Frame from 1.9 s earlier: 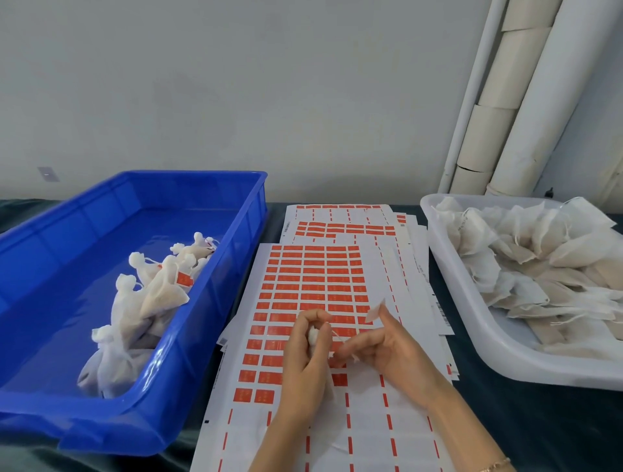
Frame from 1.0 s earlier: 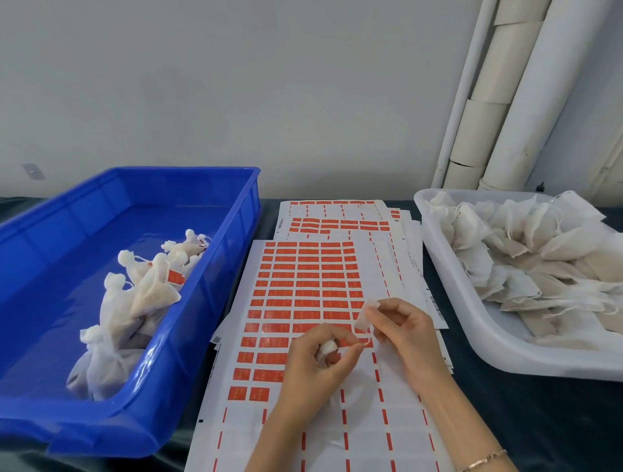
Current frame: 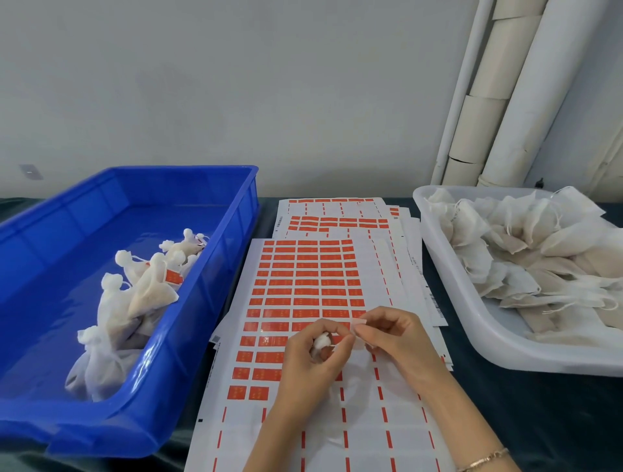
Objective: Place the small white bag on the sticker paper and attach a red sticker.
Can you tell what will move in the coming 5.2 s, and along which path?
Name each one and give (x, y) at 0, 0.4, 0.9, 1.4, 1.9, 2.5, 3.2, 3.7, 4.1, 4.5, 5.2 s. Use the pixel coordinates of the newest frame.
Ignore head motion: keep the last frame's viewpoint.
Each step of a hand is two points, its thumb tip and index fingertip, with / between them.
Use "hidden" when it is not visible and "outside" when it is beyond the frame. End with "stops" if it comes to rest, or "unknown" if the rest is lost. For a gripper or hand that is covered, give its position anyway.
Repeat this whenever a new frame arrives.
small white drawstring bag: (322, 346) (318, 344) (311, 342) (307, 341) (311, 342) (318, 344) (311, 342) (311, 342) (315, 343) (320, 345) (119, 214)
red sticker: (357, 325) (357, 325) (344, 327) (339, 322) (344, 324) (352, 323) (342, 330) (341, 332) (343, 330) (349, 321) (142, 189)
left hand: (356, 334)/(355, 333) (349, 331)/(351, 327) (338, 326)/(339, 329) (332, 323)/(331, 325) (338, 325)/(336, 329) (344, 325)/(348, 326) (328, 318)/(336, 326) (334, 321)/(337, 320) (340, 327)/(344, 324) (331, 332)/(335, 320) (125, 183)/(127, 188)
right hand: (353, 322)/(351, 318) (351, 323)/(351, 319) (369, 304)/(362, 294) (349, 330)/(347, 325) (348, 325)/(348, 326) (354, 320)/(353, 314) (348, 335)/(343, 320) (345, 337)/(339, 319) (346, 333)/(346, 323) (350, 323)/(353, 319) (129, 204)/(151, 206)

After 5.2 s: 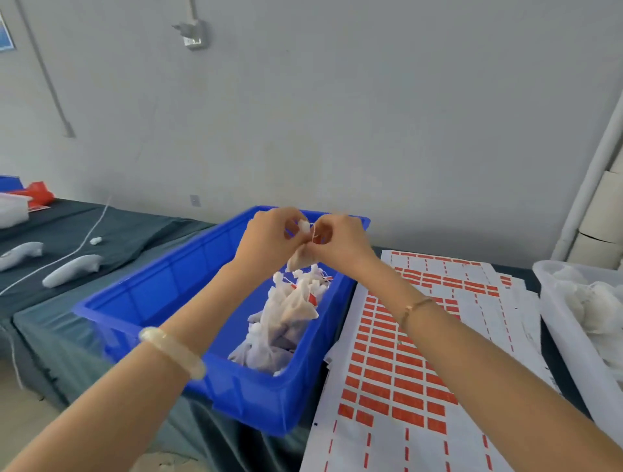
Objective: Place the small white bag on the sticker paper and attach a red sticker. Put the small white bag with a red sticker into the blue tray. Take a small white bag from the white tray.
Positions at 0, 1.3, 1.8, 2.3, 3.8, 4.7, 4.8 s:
small white drawstring bag: (300, 248) hidden hidden hidden (323, 276) stops
small white drawstring bag: hidden outside outside outside (445, 354) (425, 380) (425, 380)
red sticker: (315, 234) hidden hidden hidden (330, 283) stops
left hand: (306, 228)/(305, 231) outside outside outside (464, 350)/(463, 314) (439, 353)/(439, 355) (444, 354)/(444, 359)
right hand: (303, 242)/(314, 245) outside outside outside (446, 330)/(446, 330) (445, 357)/(447, 351) (445, 357)/(447, 350)

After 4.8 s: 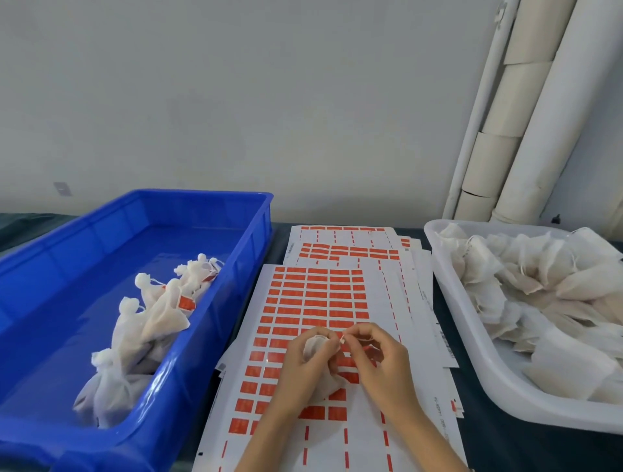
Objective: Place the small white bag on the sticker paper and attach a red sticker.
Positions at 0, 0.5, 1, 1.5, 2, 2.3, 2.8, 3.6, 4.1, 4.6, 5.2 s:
small white drawstring bag: (324, 368) (327, 375) (333, 379) (340, 369) (334, 352) (312, 328) (328, 339) (334, 350) stops
left hand: (342, 335)/(342, 340) (342, 343)/(344, 349) (346, 344)/(351, 350) (367, 361)/(367, 351) (354, 350)/(350, 363) (328, 329)/(319, 313) (336, 335)/(347, 328) (324, 333)/(336, 330) (319, 326)/(330, 333) (328, 330)/(333, 316) (328, 332)/(325, 332)
right hand: (344, 337)/(344, 331) (355, 331)/(357, 329) (367, 324)/(370, 320) (387, 318)/(388, 314) (389, 320)/(393, 317) (347, 344)/(350, 336) (332, 346)/(326, 340) (340, 337)/(346, 329) (341, 348)/(341, 346) (342, 344)/(338, 339) (340, 352)/(344, 335)

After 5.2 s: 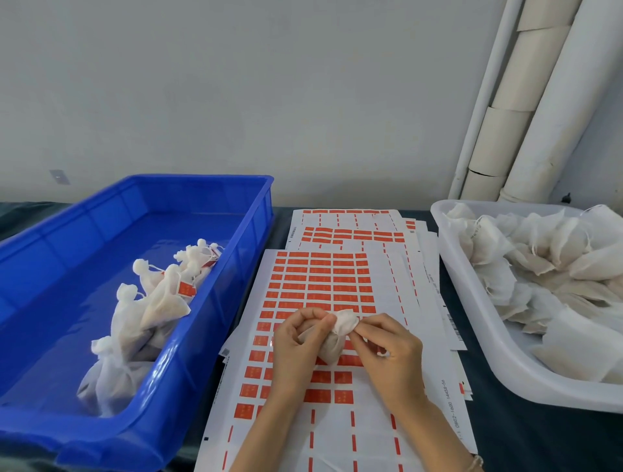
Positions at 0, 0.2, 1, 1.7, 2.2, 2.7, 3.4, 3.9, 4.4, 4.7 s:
small white drawstring bag: (335, 336) (335, 336) (337, 342) (332, 336) (341, 369) (341, 368) (343, 362) (336, 358) (343, 339) (342, 339)
left hand: (333, 316)/(330, 316) (332, 316)/(334, 311) (339, 320)/(349, 323) (326, 311)/(324, 300) (356, 331)/(364, 350) (356, 327)/(365, 343) (354, 327)/(357, 338) (353, 328)/(369, 328) (392, 375)/(389, 342) (390, 369)/(385, 338)
right hand: (346, 337)/(349, 320) (345, 337)/(347, 319) (341, 334)/(340, 327) (373, 312)/(377, 314) (367, 316)/(368, 319) (375, 310)/(377, 311) (423, 323)/(433, 308) (392, 365)/(386, 336) (397, 357)/(384, 337) (373, 357)/(378, 337)

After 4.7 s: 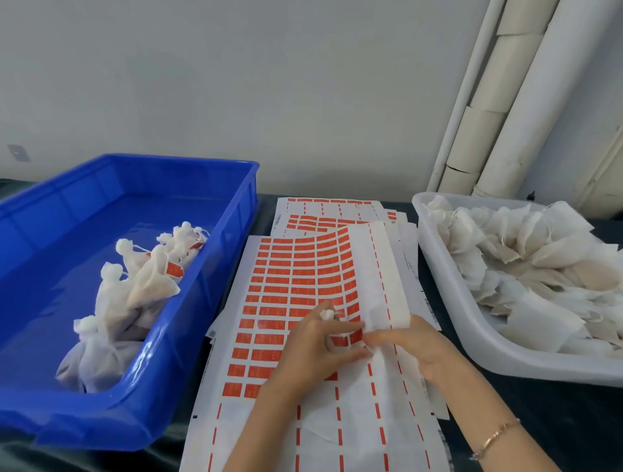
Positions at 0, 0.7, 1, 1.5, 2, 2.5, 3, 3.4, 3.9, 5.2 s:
small white drawstring bag: (328, 319) (331, 321) (335, 325) (335, 326) (338, 326) (334, 325) (338, 329) (340, 330) (330, 325) (318, 319)
left hand: (373, 346)/(368, 319) (365, 342)/(368, 319) (364, 341)/(370, 323) (365, 339)/(367, 326) (364, 343)/(366, 331) (370, 342)/(369, 322) (367, 345)/(372, 331) (366, 350)/(366, 336) (364, 340)/(362, 325) (358, 329)/(361, 319)
right hand: (357, 337)/(362, 319) (371, 333)/(364, 322) (371, 332)/(365, 321) (370, 331)/(364, 320) (374, 335)/(367, 321) (378, 335)/(367, 320) (378, 336)/(370, 323) (378, 335)/(369, 323) (373, 349)/(370, 330) (370, 345)/(365, 325)

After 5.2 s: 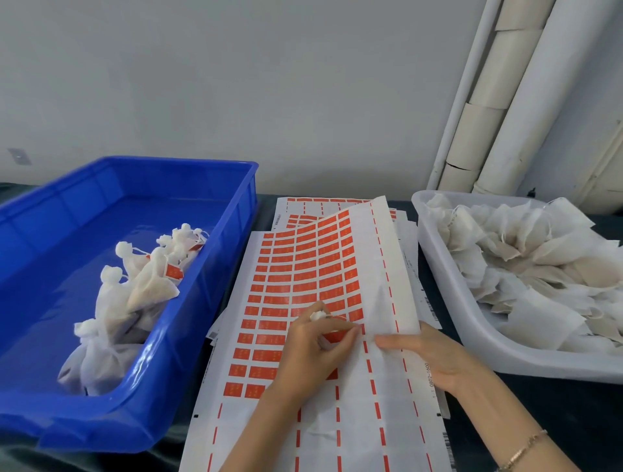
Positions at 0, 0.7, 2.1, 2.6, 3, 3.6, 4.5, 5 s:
small white drawstring bag: (318, 319) (298, 311) (319, 328) (322, 331) (321, 331) (317, 329) (309, 328) (309, 329)
red sticker: (357, 329) (340, 313) (369, 307) (373, 295) (354, 307) (353, 309) (338, 310) (337, 309)
left hand: (358, 329)/(361, 319) (336, 305)/(337, 302) (338, 312)/(337, 310) (349, 319)/(351, 318) (349, 318)/(352, 316) (345, 314)/(345, 310) (333, 308)/(332, 309) (332, 307)/(332, 309)
right hand: (370, 345)/(365, 325) (341, 312)/(350, 287) (369, 292)/(345, 304) (373, 285)/(370, 286) (350, 304)/(348, 303) (348, 305)/(348, 304) (342, 312)/(344, 302) (346, 306)/(346, 296)

